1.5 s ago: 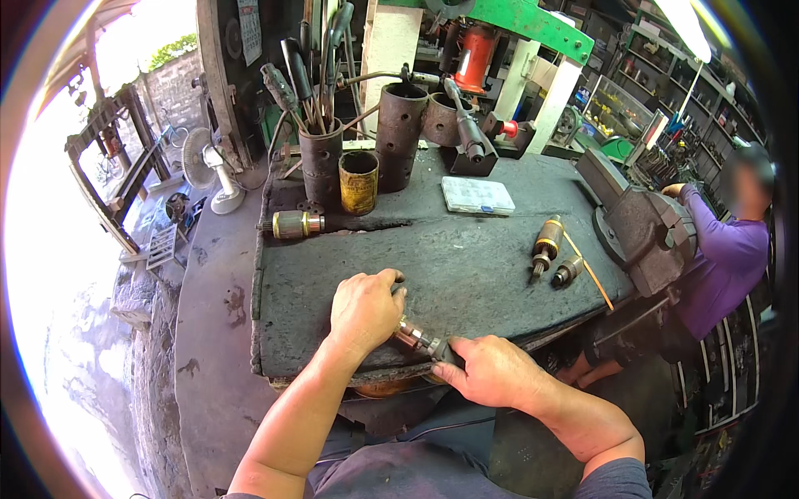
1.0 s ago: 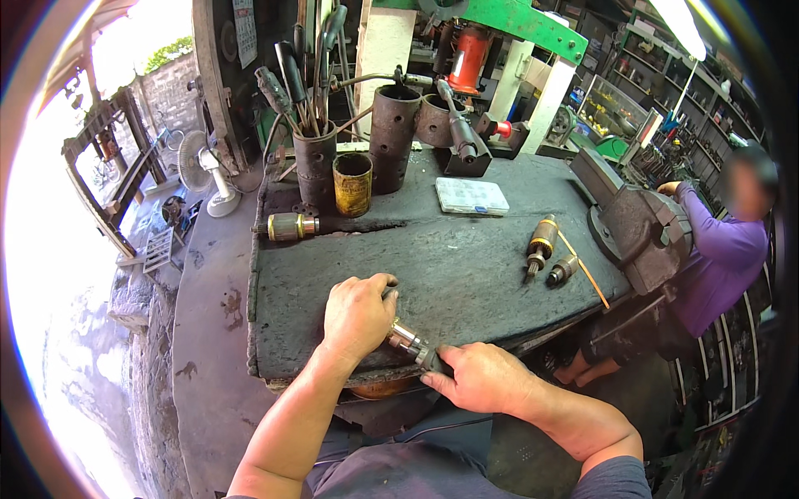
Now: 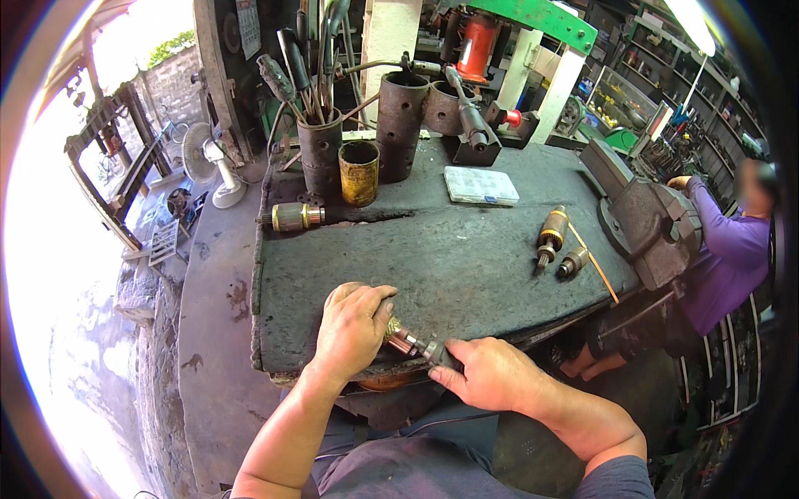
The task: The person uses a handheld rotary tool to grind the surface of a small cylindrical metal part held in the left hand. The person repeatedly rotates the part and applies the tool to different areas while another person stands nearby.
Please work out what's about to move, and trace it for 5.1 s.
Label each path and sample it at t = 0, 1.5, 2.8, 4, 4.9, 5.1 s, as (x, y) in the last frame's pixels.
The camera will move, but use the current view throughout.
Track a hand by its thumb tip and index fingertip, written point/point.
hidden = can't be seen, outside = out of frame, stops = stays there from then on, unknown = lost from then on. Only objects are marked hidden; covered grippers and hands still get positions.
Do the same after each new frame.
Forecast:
gray and red corded rotary tool: (441, 357) (451, 360) (482, 374) (478, 324) stops
small cylindrical metal armature: (395, 333) hidden (372, 309) (363, 326) stops
right hand: (432, 372)/(457, 361) (439, 381)/(464, 370) (470, 383)/(469, 366) (483, 283)/(455, 288) stops

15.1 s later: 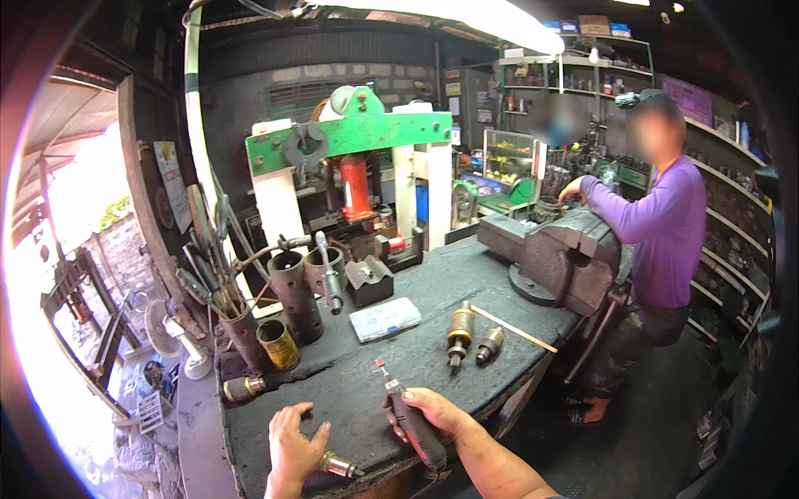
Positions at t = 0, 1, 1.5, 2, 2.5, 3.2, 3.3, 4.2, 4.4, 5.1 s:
small cylindrical metal armature: (331, 463) (362, 467) (362, 467) hidden hidden hidden hidden (339, 462) stops
left hand: (326, 430)/(308, 412) (393, 431)/(260, 322) (368, 395)/(350, 343) (340, 419)/(330, 402) (344, 421)/(334, 405) (347, 424)/(334, 409) (347, 424)/(335, 409) (342, 426)/(332, 411) stops

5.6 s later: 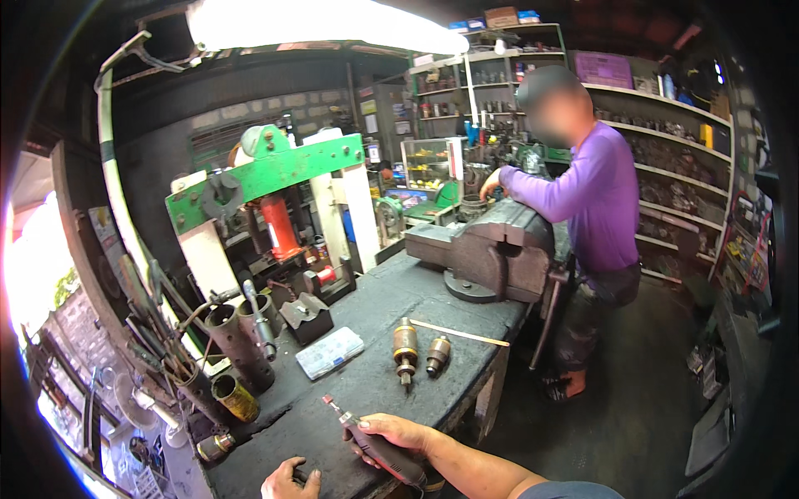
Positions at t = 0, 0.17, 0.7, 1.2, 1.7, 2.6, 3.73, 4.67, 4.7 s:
gray and red corded rotary tool: (387, 454) (386, 452) (377, 408) (395, 454) (384, 451) (379, 444) stops
small cylindrical metal armature: outside outside (344, 494) outside outside (319, 489) stops
left hand: (317, 473)/(301, 460) (326, 474)/(310, 463) (330, 465)/(315, 458) (329, 476)/(309, 464) (309, 488)/(301, 482) (307, 471)/(301, 469) stops
right hand: (359, 425)/(347, 439) (369, 424)/(357, 436) (382, 396)/(376, 419) (369, 428)/(363, 442) (356, 423)/(345, 438) (357, 406)/(343, 422) (368, 412)/(350, 417) stops

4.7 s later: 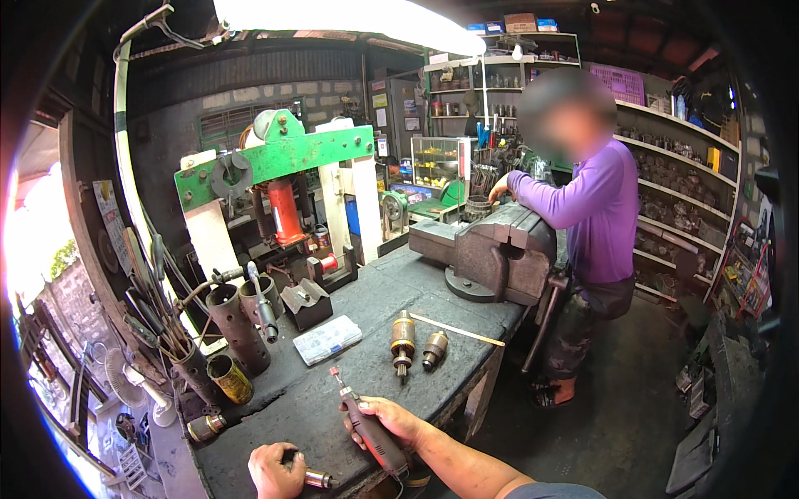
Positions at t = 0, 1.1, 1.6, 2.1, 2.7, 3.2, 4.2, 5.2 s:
gray and red corded rotary tool: (373, 433) (377, 435) (375, 432) (392, 415) (469, 307) (472, 306) (462, 308) (455, 333)
right hand: (358, 404)/(340, 410) (359, 405)/(341, 410) (358, 404)/(341, 409) (391, 377)/(365, 380) (509, 236)/(460, 232) (513, 238)/(462, 230) (503, 236)/(454, 230) (485, 269)/(435, 267)

